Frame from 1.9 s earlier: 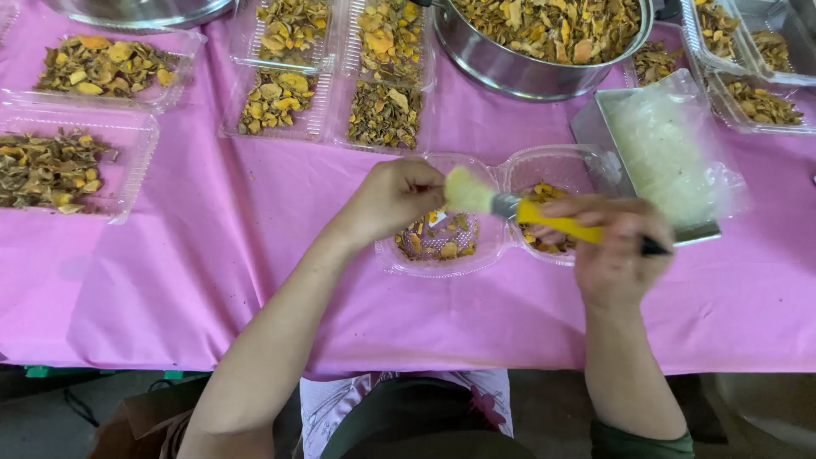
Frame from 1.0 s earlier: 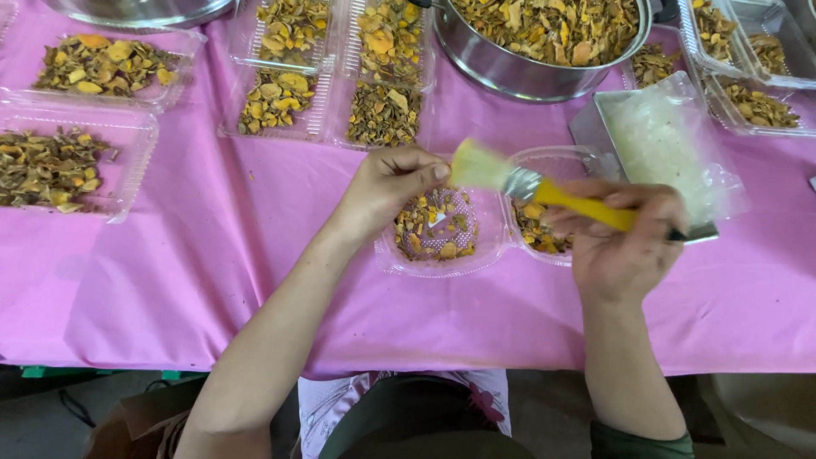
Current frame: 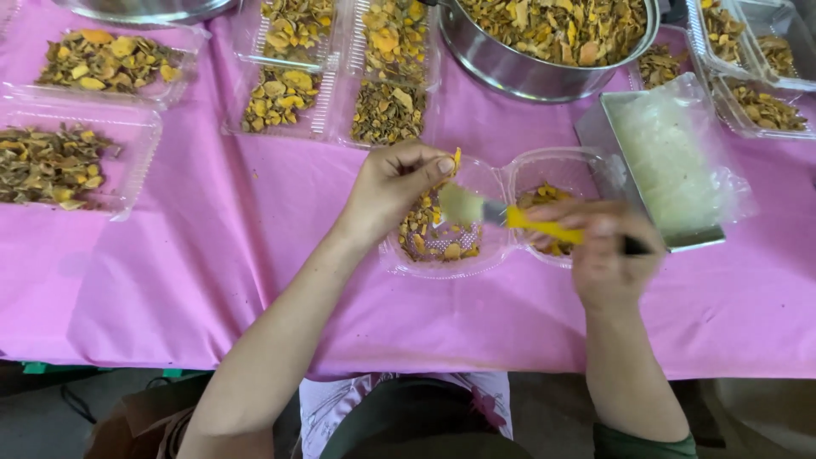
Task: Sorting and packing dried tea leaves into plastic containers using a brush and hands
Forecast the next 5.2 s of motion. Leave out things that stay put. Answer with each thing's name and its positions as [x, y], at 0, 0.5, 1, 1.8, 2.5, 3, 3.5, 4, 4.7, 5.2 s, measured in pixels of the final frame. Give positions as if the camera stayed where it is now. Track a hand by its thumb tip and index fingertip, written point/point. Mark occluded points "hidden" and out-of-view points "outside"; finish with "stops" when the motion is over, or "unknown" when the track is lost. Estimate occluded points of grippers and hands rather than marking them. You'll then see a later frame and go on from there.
yellow-handled brush: [533, 223] [698, 180] [666, 183] [509, 232] [577, 203] [676, 178] [612, 190] [524, 211] [517, 228] [555, 219]
yellow dried slice: hidden hidden hidden [440, 158] [453, 190] hidden hidden hidden hidden hidden
left hand: [452, 164]/[452, 174] [535, 183]/[537, 192] [414, 167]/[414, 183] [433, 168]/[437, 167] [447, 193]/[453, 188] [524, 165]/[532, 181] [444, 209]/[439, 218] [431, 198]/[437, 168] [429, 201]/[444, 159] [429, 203]/[447, 166]
right hand: [591, 233]/[585, 225] [808, 204]/[754, 192] [768, 189]/[717, 201] [554, 219]/[536, 234] [689, 181]/[637, 197] [788, 189]/[738, 191] [691, 193]/[655, 196] [602, 225]/[566, 220] [579, 240]/[548, 236] [650, 260]/[606, 242]

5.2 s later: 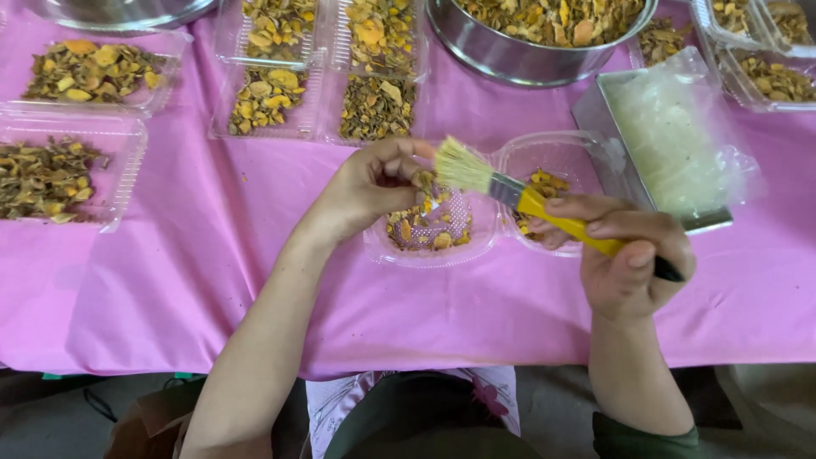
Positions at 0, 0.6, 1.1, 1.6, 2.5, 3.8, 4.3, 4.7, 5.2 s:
yellow-handled brush: [546, 210] [517, 225] [511, 219] [539, 207] [676, 158] [514, 215] [543, 192] [512, 208] [541, 194]
left hand: [421, 198]/[437, 158] [424, 201]/[437, 177] [424, 195]/[386, 192] [433, 191]/[436, 183] [453, 171]/[473, 155] [431, 154]/[434, 143] [436, 162]/[439, 150] [442, 167]/[450, 152] [431, 167]/[437, 155]
right hand: [645, 251]/[601, 232] [584, 249]/[555, 236] [567, 247]/[541, 236] [616, 237]/[579, 226] [745, 162]/[721, 164] [559, 204]/[537, 215] [638, 206]/[580, 204] [552, 209]/[530, 215] [627, 225]/[568, 206]

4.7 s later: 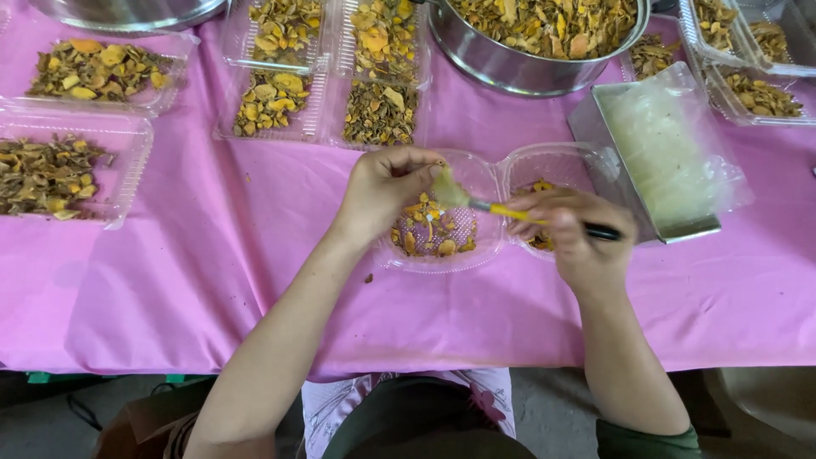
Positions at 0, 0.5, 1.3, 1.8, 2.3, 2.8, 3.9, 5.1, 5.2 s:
yellow-handled brush: [514, 214] [543, 200] [506, 222] [516, 213] [523, 218] [554, 204] [533, 201] [627, 174] [628, 175]
left hand: [445, 174]/[453, 159] [434, 174]/[440, 162] [433, 159]/[436, 147] [427, 163]/[438, 148] [432, 164]/[439, 152] [453, 184]/[446, 185] [439, 168]/[444, 155] [368, 279]/[358, 277] [364, 280]/[350, 284]
right hand: [554, 215]/[531, 221] [625, 230]/[568, 213] [537, 238]/[518, 230] [554, 245]/[528, 228] [565, 242]/[535, 229] [622, 227]/[585, 216] [546, 209]/[540, 222] [680, 176]/[648, 181] [679, 175]/[648, 181]

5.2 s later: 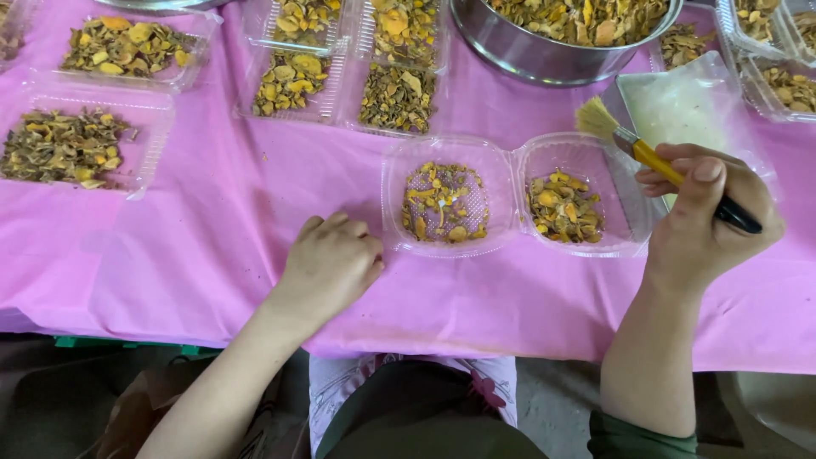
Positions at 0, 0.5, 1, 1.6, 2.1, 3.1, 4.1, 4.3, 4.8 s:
yellow-handled brush: [655, 162] [646, 168] [562, 196] [552, 197] [566, 190] [554, 155] [541, 160] [539, 169] [524, 197]
small yellow dried slice: hidden hidden hidden hidden hidden [426, 116] [438, 127] [434, 121] [440, 128]
left hand: [378, 261]/[364, 265] [382, 205]/[382, 213] [421, 172]/[432, 172] [419, 195]/[414, 203] [413, 196]/[414, 204] [419, 128]/[423, 128] [433, 135]/[436, 144] [427, 132]/[434, 144] [433, 138]/[438, 138]
right hand: [711, 161]/[677, 169] [695, 168]/[669, 169] [608, 172]/[590, 164] [605, 131]/[574, 137] [584, 125]/[600, 124] [622, 163]/[626, 159] [628, 164]/[602, 164] [636, 158]/[597, 164] [597, 159]/[565, 182]

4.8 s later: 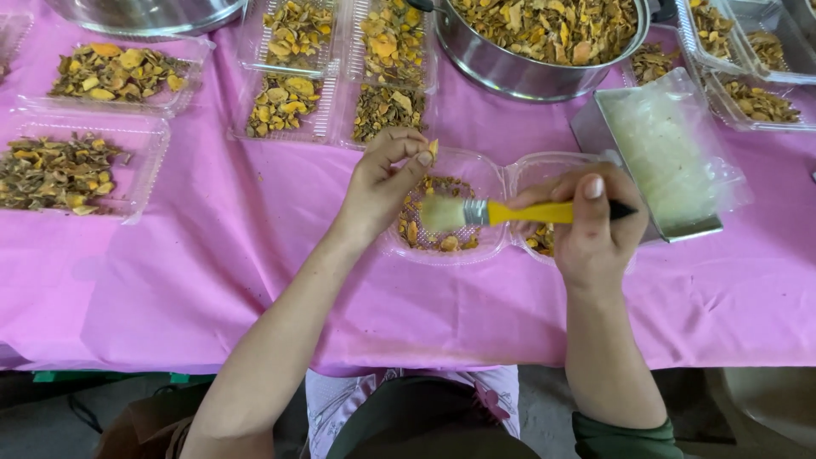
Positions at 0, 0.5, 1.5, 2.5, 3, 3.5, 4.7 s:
yellow-handled brush: [520, 213] [589, 175] [583, 180] [525, 190] [595, 170] [642, 162] [585, 175]
small yellow dried slice: hidden hidden hidden [450, 147] [481, 136] hidden hidden
left hand: [427, 159]/[433, 159] [458, 177]/[451, 177] [432, 199]/[440, 210] [448, 162]/[449, 156] [486, 145]/[477, 158] [460, 171]/[480, 189] [401, 196]/[408, 200]
right hand: [587, 176]/[558, 198] [675, 148]/[641, 168] [648, 152]/[626, 178] [584, 161]/[552, 182] [643, 146]/[627, 164] [715, 148]/[688, 165] [638, 152]/[622, 181]

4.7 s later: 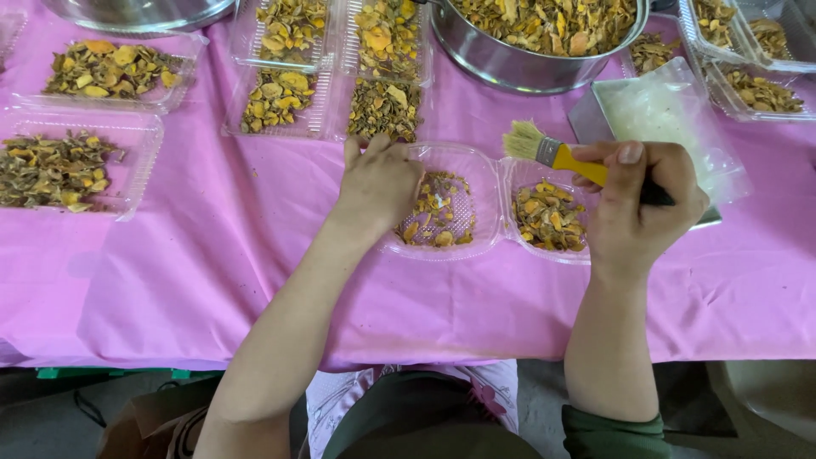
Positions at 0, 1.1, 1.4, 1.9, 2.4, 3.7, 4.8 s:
yellow-handled brush: [580, 166] [520, 178] [543, 170] [508, 189] [539, 167] [518, 176] [650, 162]
small yellow dried slice: hidden [438, 150] [440, 141] [436, 131] [427, 129] [429, 141] hidden
left hand: [397, 190]/[405, 195] [433, 158]/[440, 158] [441, 144]/[444, 132] [437, 134]/[441, 126] [423, 129]/[431, 130] [436, 157]/[432, 113] [511, 191]/[517, 205]
right hand: [633, 142]/[618, 172] [607, 173]/[571, 187] [643, 169]/[599, 181] [558, 181]/[536, 194] [618, 179]/[594, 186] [575, 184]/[549, 184] [756, 165]/[722, 177]

